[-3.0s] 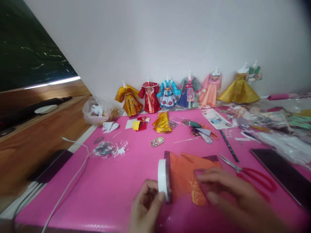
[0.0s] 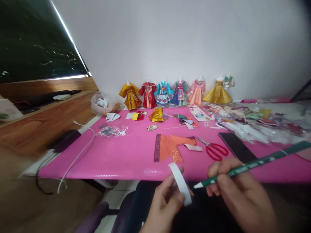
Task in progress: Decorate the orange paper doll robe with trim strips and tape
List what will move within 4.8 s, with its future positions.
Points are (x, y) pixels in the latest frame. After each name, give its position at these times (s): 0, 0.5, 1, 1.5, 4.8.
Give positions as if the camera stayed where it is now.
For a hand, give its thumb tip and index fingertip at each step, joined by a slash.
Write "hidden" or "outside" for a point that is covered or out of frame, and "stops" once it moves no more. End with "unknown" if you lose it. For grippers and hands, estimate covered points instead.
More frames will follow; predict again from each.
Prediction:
white tape roll: (180, 184) (187, 198) (186, 202) (186, 204) hidden
green pencil with white spots: (250, 166) (265, 203) (259, 219) (258, 215) (183, 130)
left hand: (185, 195)/(183, 170) (192, 206)/(192, 180) (196, 216)/(196, 189) (194, 219)/(192, 187) unknown
right hand: (216, 175)/(218, 180) (209, 199)/(214, 207) (205, 207)/(214, 220) (205, 210)/(216, 225) (184, 124)/(182, 124)

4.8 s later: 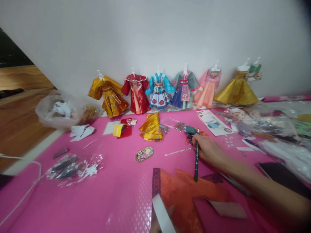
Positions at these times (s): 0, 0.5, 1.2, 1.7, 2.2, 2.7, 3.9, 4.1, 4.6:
white tape roll: hidden hidden (149, 228) outside outside (160, 225) (178, 226) (180, 228) outside
green pencil with white spots: (197, 157) (200, 157) outside outside outside outside hidden hidden hidden
thin glittery trim strip: (178, 152) (177, 152) outside outside outside hidden outside outside outside
right hand: (198, 146)/(195, 146) (198, 147)/(196, 145) (245, 221)/outside outside outside outside outside outside outside/(207, 230)

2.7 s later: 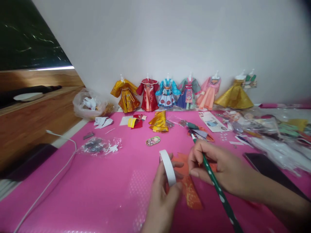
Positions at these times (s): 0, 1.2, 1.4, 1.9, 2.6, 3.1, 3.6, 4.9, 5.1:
white tape roll: (167, 168) (178, 169) (179, 170) (183, 174) (184, 176) (185, 178) (186, 178) (179, 175) (179, 175)
green pencil with white spots: (216, 183) (213, 182) (213, 183) (206, 181) (205, 181) (206, 181) (206, 180) (235, 195) (236, 195)
thin glittery trim strip: hidden (186, 176) (185, 174) (183, 175) (184, 175) (184, 175) (184, 175) (176, 172) (176, 172)
left hand: (180, 180)/(174, 157) (187, 183)/(182, 158) (187, 182)/(183, 158) (187, 184)/(190, 169) (185, 186)/(188, 169) (186, 187)/(189, 169) (186, 187)/(186, 167) (179, 180)/(179, 165) (178, 180)/(179, 166)
right hand: (194, 171)/(203, 166) (189, 168)/(199, 162) (188, 163)/(197, 156) (181, 158)/(191, 152) (182, 158)/(191, 151) (185, 159)/(193, 151) (184, 158)/(192, 151) (201, 181)/(205, 192) (200, 180)/(204, 191)

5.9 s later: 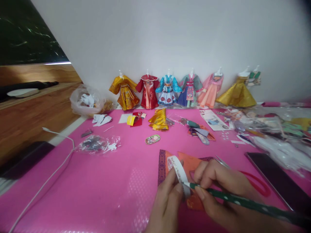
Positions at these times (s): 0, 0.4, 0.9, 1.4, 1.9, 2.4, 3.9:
white tape roll: (179, 175) (180, 177) (181, 177) (182, 178) (184, 179) (185, 179) (191, 185)
green pencil with white spots: (243, 202) (251, 169) (259, 185) (257, 196) (258, 196) (258, 198) (239, 195)
thin glittery trim strip: (177, 172) (179, 174) (178, 174) (180, 174) (182, 175) (183, 176) (191, 183)
left hand: (179, 182)/(179, 165) (180, 181)/(182, 164) (185, 185)/(187, 166) (183, 186)/(184, 168) (190, 188)/(192, 172) (187, 194)/(184, 169) (197, 202)/(206, 180)
right hand: (201, 183)/(205, 194) (205, 156)/(201, 158) (202, 176)/(201, 192) (202, 185)/(204, 200) (205, 189)/(210, 204) (203, 188)/(209, 204) (188, 164)/(188, 164)

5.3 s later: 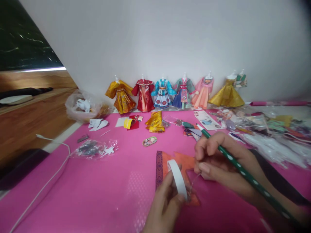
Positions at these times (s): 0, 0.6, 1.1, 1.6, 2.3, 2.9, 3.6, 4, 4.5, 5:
white tape roll: (177, 179) (175, 178) (175, 177) (172, 177) (169, 181) (173, 187) outside outside outside outside
green pencil with white spots: (245, 175) (242, 170) (242, 168) (251, 165) (201, 143) (255, 174) outside outside hidden outside
thin glittery trim strip: (194, 181) (190, 171) (189, 168) (190, 157) (181, 140) stops
left hand: (186, 194)/(185, 169) (188, 190)/(180, 165) (190, 188)/(182, 166) (188, 191)/(181, 167) (182, 192)/(174, 170) (183, 201)/(175, 174) outside outside unknown
right hand: (200, 164)/(212, 161) (194, 147)/(201, 144) (194, 145)/(202, 141) (198, 139)/(207, 134) (188, 130)/(188, 131) (218, 150)/(222, 151) outside outside unknown

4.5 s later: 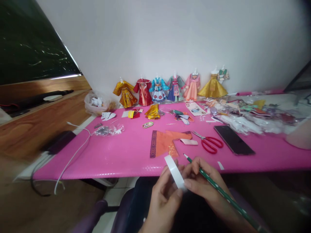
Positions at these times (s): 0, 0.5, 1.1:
green pencil with white spots: (221, 192) (212, 186) (225, 193)
left hand: (185, 188)/(181, 166) (179, 184)/(178, 164) (180, 186)/(177, 168)

